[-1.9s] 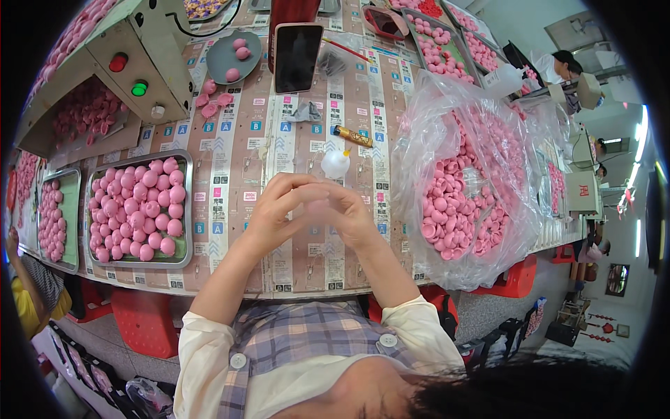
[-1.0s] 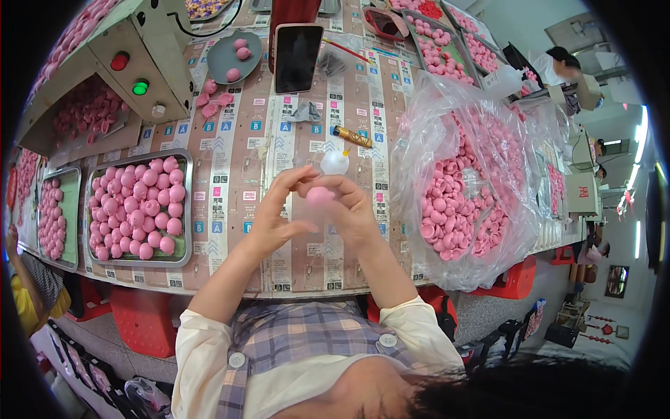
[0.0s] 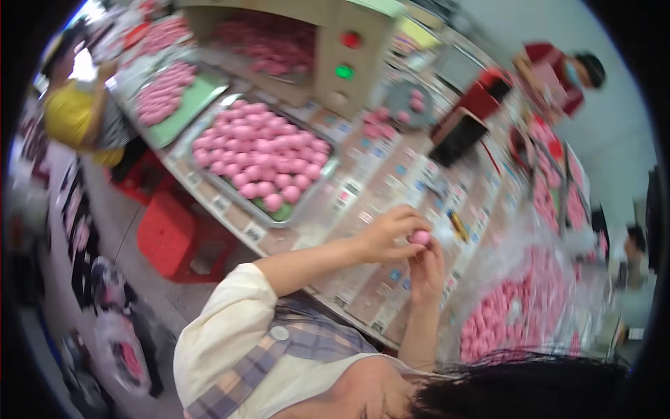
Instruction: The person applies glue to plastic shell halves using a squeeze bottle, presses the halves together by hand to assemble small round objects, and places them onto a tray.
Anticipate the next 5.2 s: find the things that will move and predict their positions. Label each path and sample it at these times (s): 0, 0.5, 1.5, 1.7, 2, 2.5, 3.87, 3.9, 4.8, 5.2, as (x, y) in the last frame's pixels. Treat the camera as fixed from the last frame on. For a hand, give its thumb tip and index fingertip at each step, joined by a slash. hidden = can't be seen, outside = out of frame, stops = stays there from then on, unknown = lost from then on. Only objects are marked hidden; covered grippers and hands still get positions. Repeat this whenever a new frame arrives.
white squeeze glue bottle with yellow nozzle: (443, 234) (443, 234) (443, 234) (443, 234) (443, 234) (443, 234) (432, 235) (431, 235) (431, 259) (468, 276)
pink plastic ball: (420, 239) (215, 128) hidden hidden hidden hidden hidden hidden hidden hidden
handful of pink shell halves: hidden hidden hidden hidden hidden (275, 51) (385, 216) stops
left hand: (417, 245)/(426, 227) (223, 128)/(216, 116) (282, 64)/(255, 52) (295, 66)/(270, 53) (293, 63)/(278, 51) (289, 57)/(282, 48) (383, 209)/(391, 196) (382, 215)/(390, 204) (417, 244)/(422, 239) (413, 252)/(424, 237)
right hand: (433, 252)/(425, 233) (422, 252)/(408, 239) (376, 251)/(374, 244) (376, 252)/(373, 248) (376, 257)/(372, 252) (376, 255)/(372, 251) (422, 238)/(443, 229) (422, 238)/(441, 230) (425, 267)/(431, 245) (460, 284)/(469, 265)

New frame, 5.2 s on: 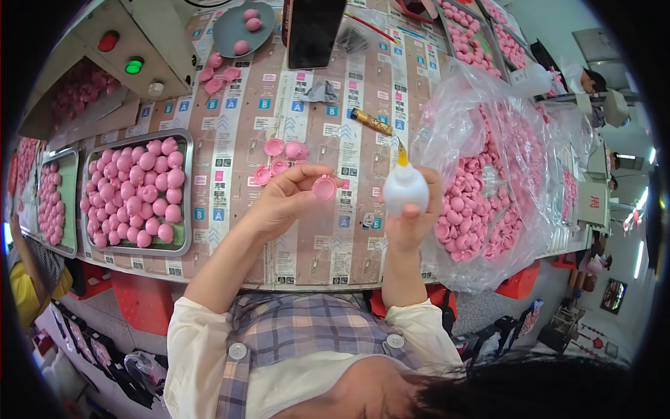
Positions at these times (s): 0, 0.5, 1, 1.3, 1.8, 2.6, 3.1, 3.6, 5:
white squeeze glue bottle with yellow nozzle: (405, 189) (418, 200) (390, 213) (386, 213) (394, 208) (395, 206) (390, 205) (430, 168) (359, 145)
pink plastic shell half: (325, 189) (329, 191) (332, 196) (331, 195) (328, 193) (326, 191) (325, 189) (316, 178) (302, 167)
left hand: (321, 194)/(330, 163) (313, 183)/(334, 166) (319, 191)/(341, 179) (317, 190)/(341, 180) (316, 185)/(337, 173) (314, 188)/(334, 175) (317, 194)/(332, 175) (298, 170)/(326, 159) (285, 163)/(311, 149)
right hand: (396, 208)/(402, 171) (419, 218)/(427, 182) (369, 235)/(402, 196) (363, 234)/(399, 196) (378, 229)/(409, 192) (374, 221)/(405, 189) (364, 218)/(398, 190) (430, 174)/(439, 151) (474, 190)/(475, 172)

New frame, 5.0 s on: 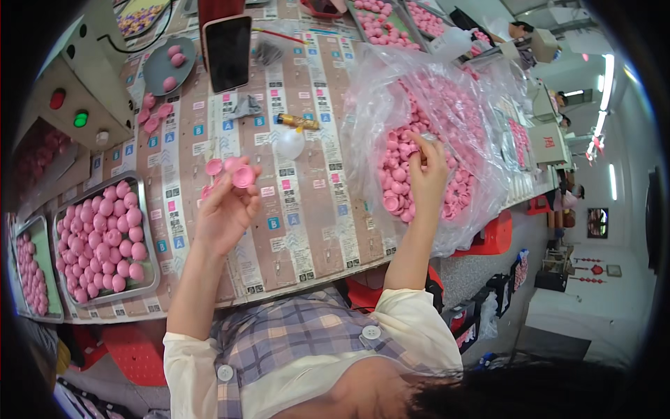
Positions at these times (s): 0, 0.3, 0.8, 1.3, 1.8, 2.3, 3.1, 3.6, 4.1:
pink plastic shell half: (243, 177) (274, 196) (254, 180) (270, 189) (272, 191) (271, 192) (269, 203) (272, 204) (275, 205)
pink plastic shell half: hidden (294, 172) (282, 177) (275, 184) (275, 187) (275, 188) (271, 199) (275, 201) (279, 202)
left hand: (227, 177)/(248, 159) (255, 195)/(274, 176) (237, 182)/(257, 163) (266, 199)/(267, 175) (268, 202)/(268, 178) (270, 206)/(271, 183) (282, 212)/(268, 182) (276, 213)/(280, 191) (275, 212)/(270, 185)
right hand: (415, 157)/(411, 140) (306, 173)/(289, 157) (287, 185)/(279, 165) (279, 200)/(280, 173) (277, 204)/(279, 176) (278, 207)/(278, 180) (282, 204)/(268, 184) (278, 212)/(270, 191) (285, 201)/(264, 185)

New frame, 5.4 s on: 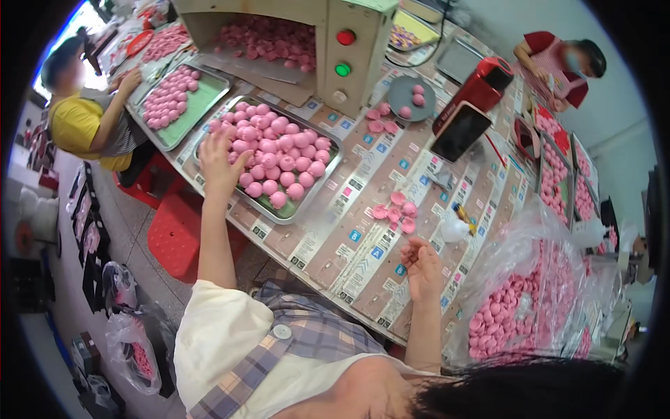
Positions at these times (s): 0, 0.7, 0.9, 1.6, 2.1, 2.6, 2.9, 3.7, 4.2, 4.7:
right hand: (426, 247)/(414, 238) (413, 245)/(403, 239) (411, 247)/(400, 240) (410, 246)/(400, 237) (405, 247)/(397, 237) (401, 243)/(393, 235) (403, 244)/(395, 237) (395, 238)/(389, 231) (392, 240)/(387, 236) (389, 242)/(386, 237)

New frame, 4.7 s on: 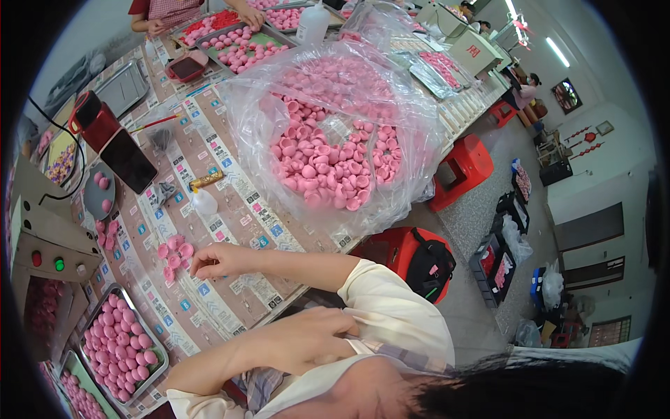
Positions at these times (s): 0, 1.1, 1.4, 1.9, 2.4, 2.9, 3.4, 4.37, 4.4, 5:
white squeeze glue bottle with yellow nozzle: (204, 202) (204, 202) (204, 202) (204, 202) (213, 198) (205, 239) (208, 234) (206, 244) stops
pink plastic shell half: hidden (172, 277) (172, 277) (172, 277) (172, 277) (183, 262) (187, 261) (197, 257) stops
left hand: (339, 363)/(348, 351) (372, 357)/(357, 347) (335, 365)/(348, 358) (161, 283)/(155, 275) (180, 285)/(168, 275) (197, 259)/(187, 248) (210, 255)/(216, 235) (189, 260)/(203, 238) stops
right hand: (201, 276)/(198, 275) (212, 269)/(206, 268) (212, 262)/(207, 262) (225, 191)/(228, 165) (217, 206)/(217, 191) (217, 244)/(209, 228) (223, 244)/(214, 221) (228, 266)/(234, 219) (226, 267)/(233, 219) (222, 268)/(230, 221)

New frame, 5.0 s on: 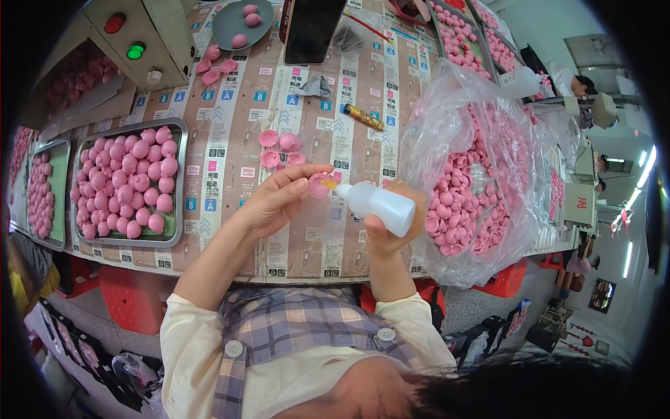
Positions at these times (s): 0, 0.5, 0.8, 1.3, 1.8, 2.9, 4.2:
white squeeze glue bottle with yellow nozzle: (378, 205) (380, 201) (392, 201) (381, 201) (426, 176) (357, 138) (357, 138)
pink plastic shell half: (318, 186) (317, 184) (316, 182) (315, 180) (305, 169) (297, 160) (315, 170)
pink plastic shell half: hidden hidden hidden hidden hidden (445, 166) (347, 182)
right hand: (358, 229)/(393, 191) (357, 217)/(394, 186) (371, 217)/(404, 187) (357, 212)/(396, 185) (423, 189)/(430, 167) (449, 165)/(452, 156) (351, 193)/(353, 174)

